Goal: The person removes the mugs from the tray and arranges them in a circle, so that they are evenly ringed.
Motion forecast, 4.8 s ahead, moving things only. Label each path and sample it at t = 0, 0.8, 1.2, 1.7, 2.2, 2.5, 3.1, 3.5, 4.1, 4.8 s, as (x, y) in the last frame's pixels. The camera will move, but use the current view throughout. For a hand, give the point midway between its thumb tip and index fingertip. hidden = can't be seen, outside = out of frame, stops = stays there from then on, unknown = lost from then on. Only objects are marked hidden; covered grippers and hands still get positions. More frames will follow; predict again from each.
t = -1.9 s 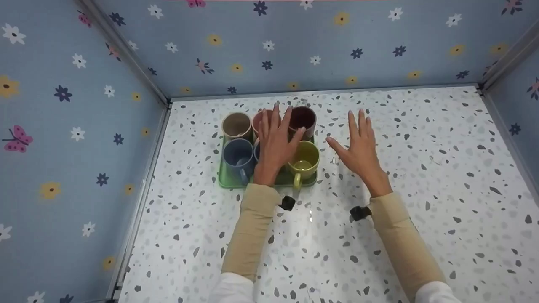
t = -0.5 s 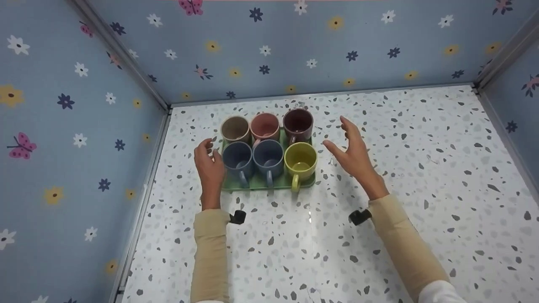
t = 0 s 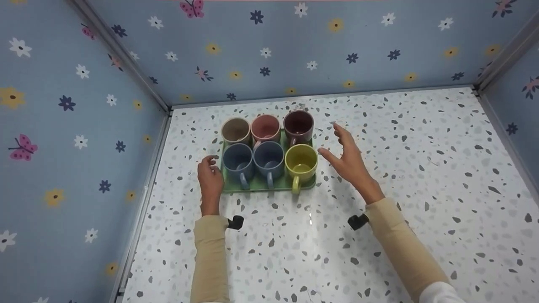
yellow mug: (301, 163) (301, 163) (301, 163) (300, 162) (300, 162) (301, 162) (304, 159) (311, 158) (320, 154) (336, 151)
left hand: (208, 157) (214, 170) stops

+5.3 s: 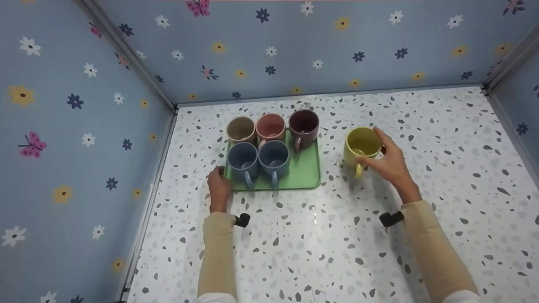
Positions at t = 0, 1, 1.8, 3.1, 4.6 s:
yellow mug: (362, 146) (391, 142) (406, 138) stops
right hand: (360, 139) (390, 134) (406, 129) (409, 130) (395, 109)

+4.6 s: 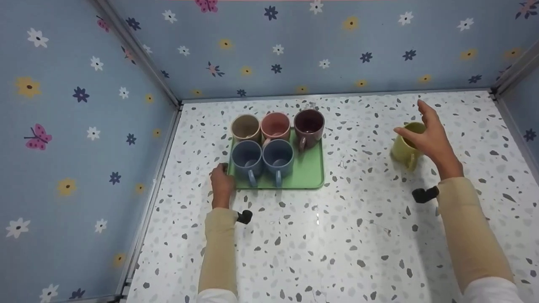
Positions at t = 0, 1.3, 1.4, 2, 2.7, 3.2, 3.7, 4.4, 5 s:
right hand: (403, 111) (337, 118) (334, 118) (323, 121) (311, 121) (308, 120) (306, 120) (305, 124) (310, 129)

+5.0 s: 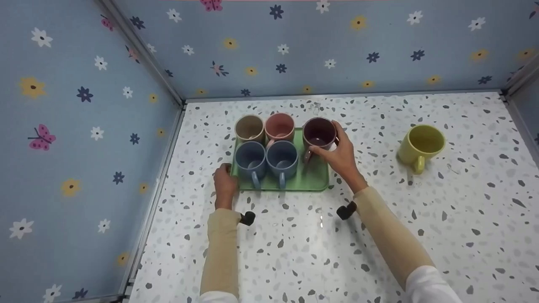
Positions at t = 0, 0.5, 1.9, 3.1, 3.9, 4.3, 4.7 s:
maroon mug: (319, 136) (338, 140) (389, 162) (414, 168) (425, 174) (431, 176) (436, 176)
right hand: (314, 130) (334, 135) (384, 156) (407, 161) (419, 167) (426, 170) (432, 169)

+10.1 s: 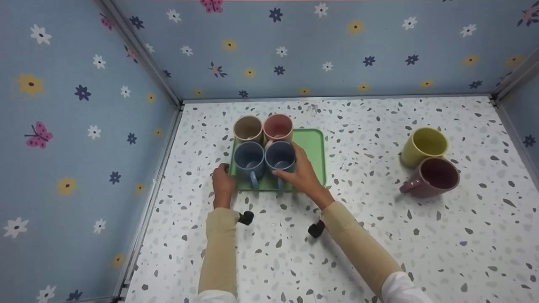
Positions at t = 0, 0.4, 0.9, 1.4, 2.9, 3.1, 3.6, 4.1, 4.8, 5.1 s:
blue mug: (280, 159) (285, 161) (308, 159) (343, 159) (381, 175) (382, 176) (385, 180) (388, 185) (392, 191) (393, 194)
right hand: (276, 152) (281, 155) (304, 152) (340, 153) (376, 168) (378, 170) (381, 174) (385, 179) (391, 186) (393, 188)

